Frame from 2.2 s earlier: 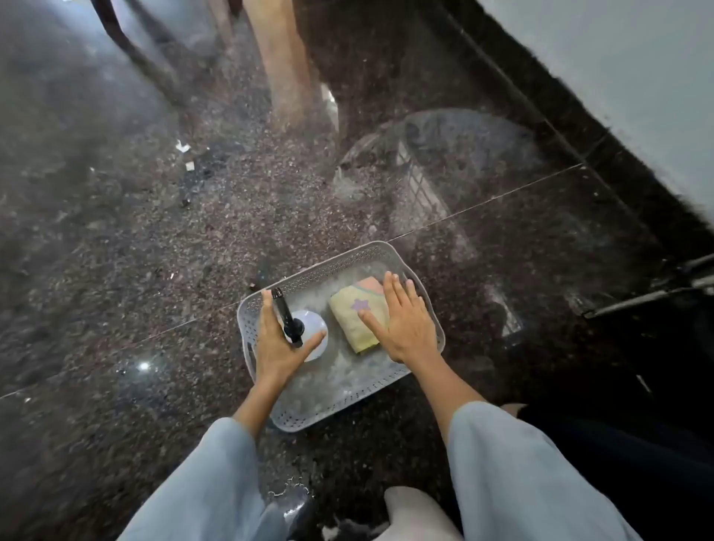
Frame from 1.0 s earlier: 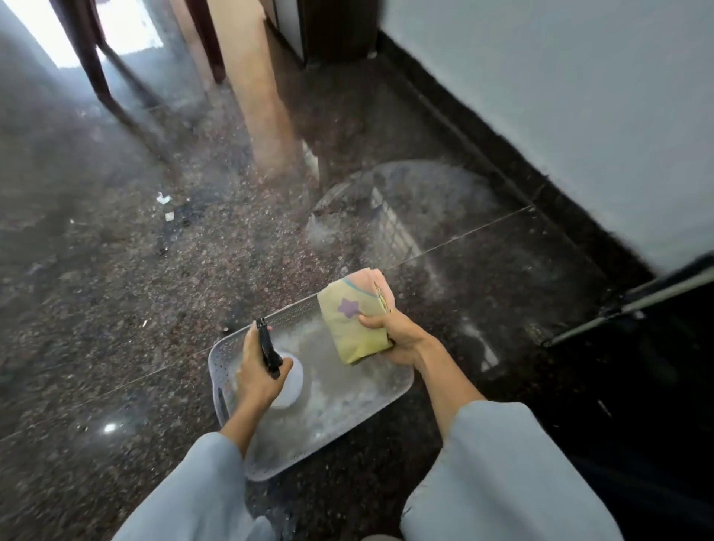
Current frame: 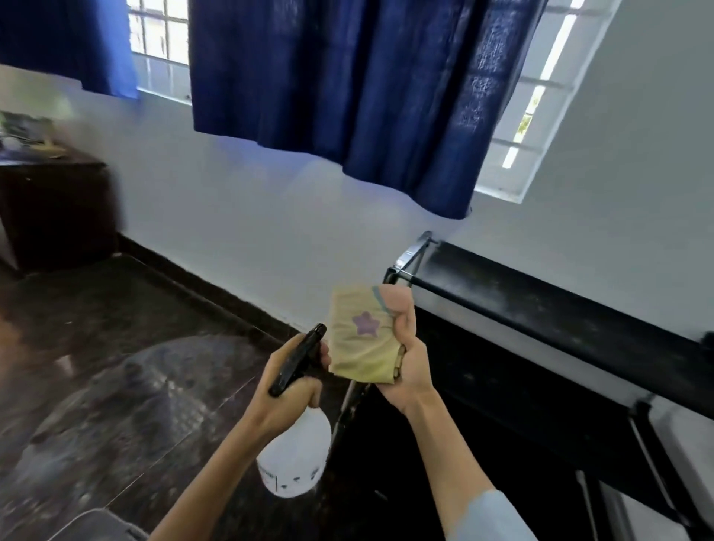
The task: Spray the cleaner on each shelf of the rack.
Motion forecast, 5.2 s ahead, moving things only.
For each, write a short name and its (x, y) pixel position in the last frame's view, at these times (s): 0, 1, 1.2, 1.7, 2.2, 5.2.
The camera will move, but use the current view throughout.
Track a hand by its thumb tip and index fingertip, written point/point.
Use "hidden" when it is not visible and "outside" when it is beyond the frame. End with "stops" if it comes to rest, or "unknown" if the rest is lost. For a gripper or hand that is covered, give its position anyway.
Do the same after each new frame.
white spray bottle with black nozzle: (296, 437) (330, 461) (332, 462) (317, 483) (303, 491) (451, 340)
yellow cloth with purple star: (369, 332) (403, 340) (404, 339) (411, 339) (398, 341) outside
left hand: (313, 391)/(326, 364) (387, 352)/(374, 382) (398, 353)/(393, 382) (386, 381)/(374, 404) (361, 381)/(353, 413) (503, 276)/(502, 288)
right hand: (394, 317)/(381, 298) (425, 329)/(418, 309) (427, 328)/(415, 308) (438, 324)/(426, 306) (423, 329)/(411, 311) outside

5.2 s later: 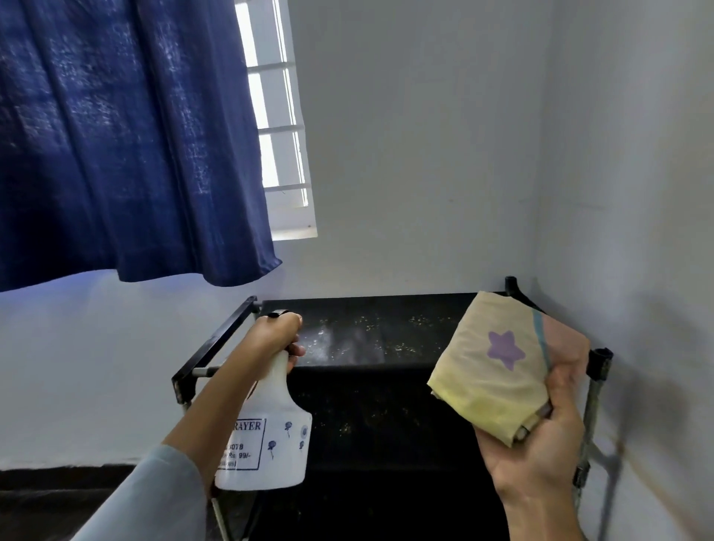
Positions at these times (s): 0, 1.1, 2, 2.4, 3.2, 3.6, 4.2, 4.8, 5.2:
white spray bottle with black nozzle: (268, 424) (364, 411) (411, 436) (298, 533) outside outside outside outside outside
yellow cloth with purple star: (504, 364) (605, 374) (584, 369) (479, 396) (453, 466) (471, 461) (517, 453) (602, 480) (621, 483)
left hand: (299, 324)/(302, 337) (406, 324)/(414, 329) (447, 323)/(452, 337) (327, 401)/(335, 410) (262, 441)/(261, 466) (296, 441)/(295, 459) (377, 437)/(376, 454) (463, 446)/(464, 456) (501, 446)/(502, 456)
right hand: (556, 365)/(543, 337) (668, 378)/(685, 342) (643, 373)/(621, 344) (519, 381)/(487, 360) (474, 435)/(454, 421) (493, 433)/(472, 421) (548, 430)/(526, 412) (638, 456)/(625, 424) (653, 457)/(647, 428)

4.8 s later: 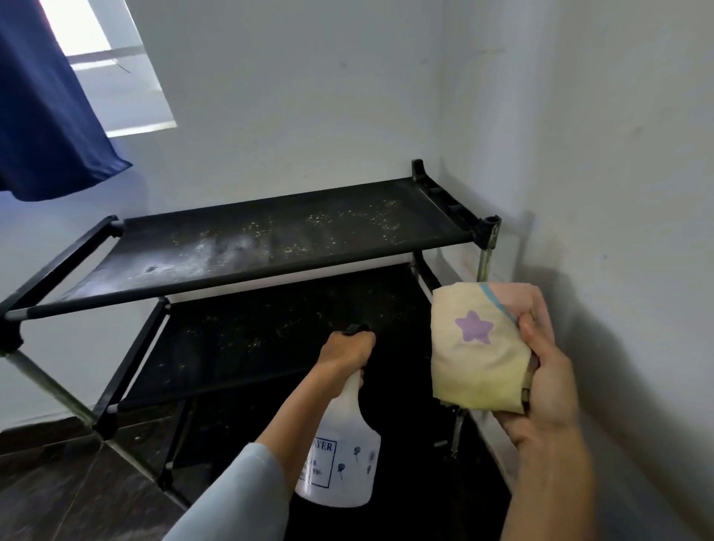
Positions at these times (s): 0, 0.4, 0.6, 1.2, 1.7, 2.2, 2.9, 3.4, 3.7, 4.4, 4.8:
white spray bottle with black nozzle: (341, 437) (377, 432) (371, 431) (244, 460) outside outside (226, 540) (269, 524) (295, 512) (328, 503) outside
yellow cloth with purple star: (483, 344) (499, 343) (485, 340) (337, 374) (336, 454) (348, 461) (367, 452) (392, 453) (404, 456) (419, 463) (389, 487)
left hand: (368, 338)/(369, 347) (402, 332)/(404, 340) (396, 325)/(399, 335) (257, 371)/(263, 370) (169, 475)/(170, 482) (208, 445)/(203, 459) (265, 458)/(263, 458) (310, 447)/(309, 447) (332, 442)/(333, 440) (374, 429)/(373, 431) (325, 469)/(324, 456)
right hand: (515, 316)/(507, 289) (528, 315)/(524, 289) (511, 312)/(508, 295) (343, 348)/(359, 325) (345, 424)/(344, 403) (356, 427)/(355, 409) (375, 427)/(374, 412) (405, 426)/(402, 409) (420, 429)/(414, 411) (434, 439)/(421, 429) (400, 461)/(401, 446)

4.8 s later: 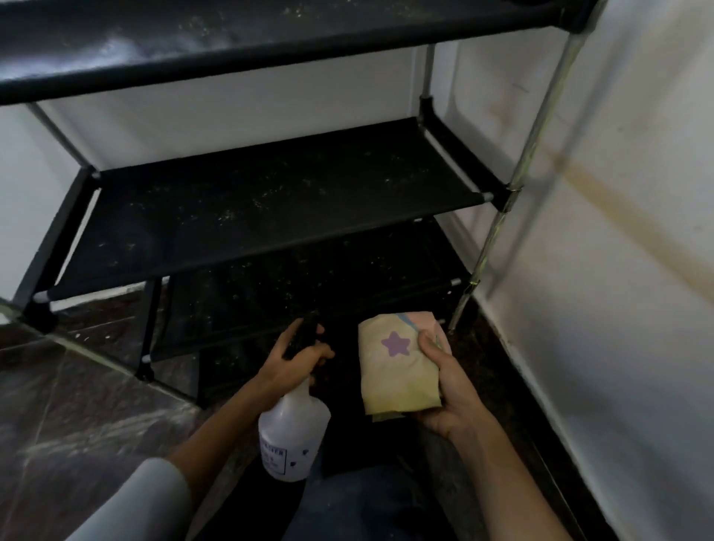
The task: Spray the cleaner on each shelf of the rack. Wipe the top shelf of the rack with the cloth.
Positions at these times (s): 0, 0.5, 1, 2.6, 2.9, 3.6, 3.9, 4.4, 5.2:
white spray bottle with black nozzle: (295, 422) (252, 473) hidden (319, 424) (345, 418) (366, 426) (350, 423) (221, 419) outside
yellow cloth with purple star: (399, 361) (377, 401) hidden hidden (423, 395) (433, 393) (433, 383) (317, 275) hidden
left hand: (326, 350)/(323, 339) (256, 414)/(257, 413) unknown
right hand: (413, 336)/(409, 322) (378, 380)/(370, 367) unknown

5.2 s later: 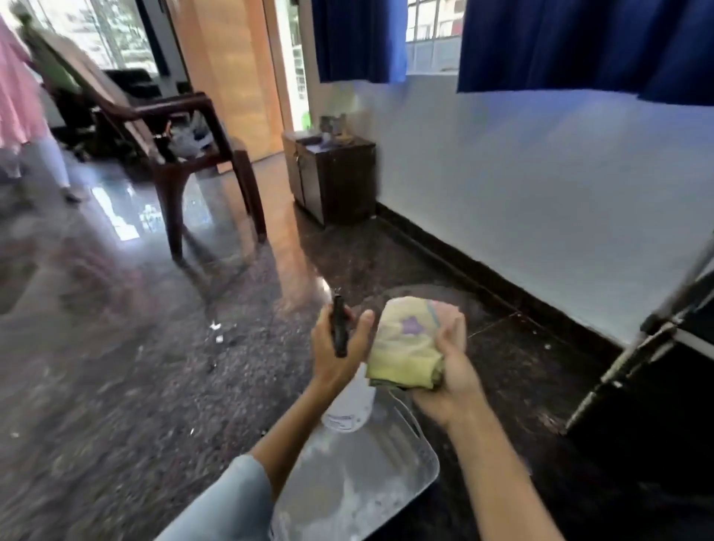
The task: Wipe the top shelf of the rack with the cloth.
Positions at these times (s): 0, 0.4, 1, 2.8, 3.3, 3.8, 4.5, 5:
white spray bottle with black nozzle: (349, 396) (313, 440) (322, 470) (319, 483) (319, 483) hidden hidden hidden
yellow cloth with purple star: (411, 341) (373, 381) (370, 397) (369, 401) (440, 373) outside outside outside
left hand: (366, 311)/(354, 320) (334, 392)/(304, 378) (337, 424)/(303, 412) (336, 476)/(287, 414) (455, 417)/(395, 336) (680, 349)/(666, 257) outside outside
right hand: (432, 327)/(438, 311) (383, 369)/(386, 358) (381, 386)/(391, 370) (383, 393)/(400, 376) (459, 366)/(467, 356) outside outside outside

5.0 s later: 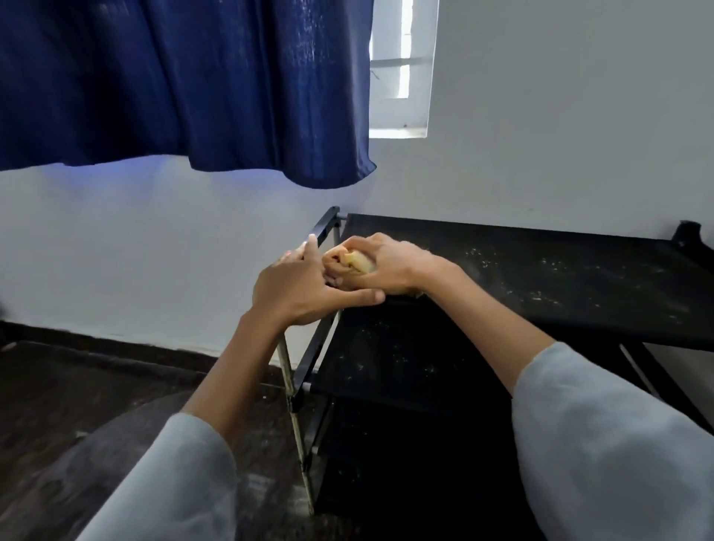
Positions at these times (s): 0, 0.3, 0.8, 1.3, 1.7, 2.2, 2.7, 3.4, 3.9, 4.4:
yellow cloth with purple star: (357, 263) (388, 271) (350, 255) (355, 258) (363, 255) (361, 252) (429, 233) (344, 227) (486, 247) (417, 270)
left hand: (379, 295)/(322, 233) (380, 298)/(318, 225) (376, 299)/(317, 224) (377, 300)/(317, 225) (376, 297)/(318, 225) (379, 301)/(337, 259) (380, 297)/(333, 264) (379, 295)/(337, 249) (382, 295)/(329, 243) (384, 297)/(331, 243)
right hand: (335, 282)/(338, 251) (381, 289)/(362, 278) (348, 267)/(329, 256) (358, 264)/(342, 259) (373, 261)/(349, 249) (368, 256)/(353, 246) (441, 238)/(414, 235) (333, 218)/(343, 223) (481, 244)/(464, 221) (416, 292)/(380, 273)

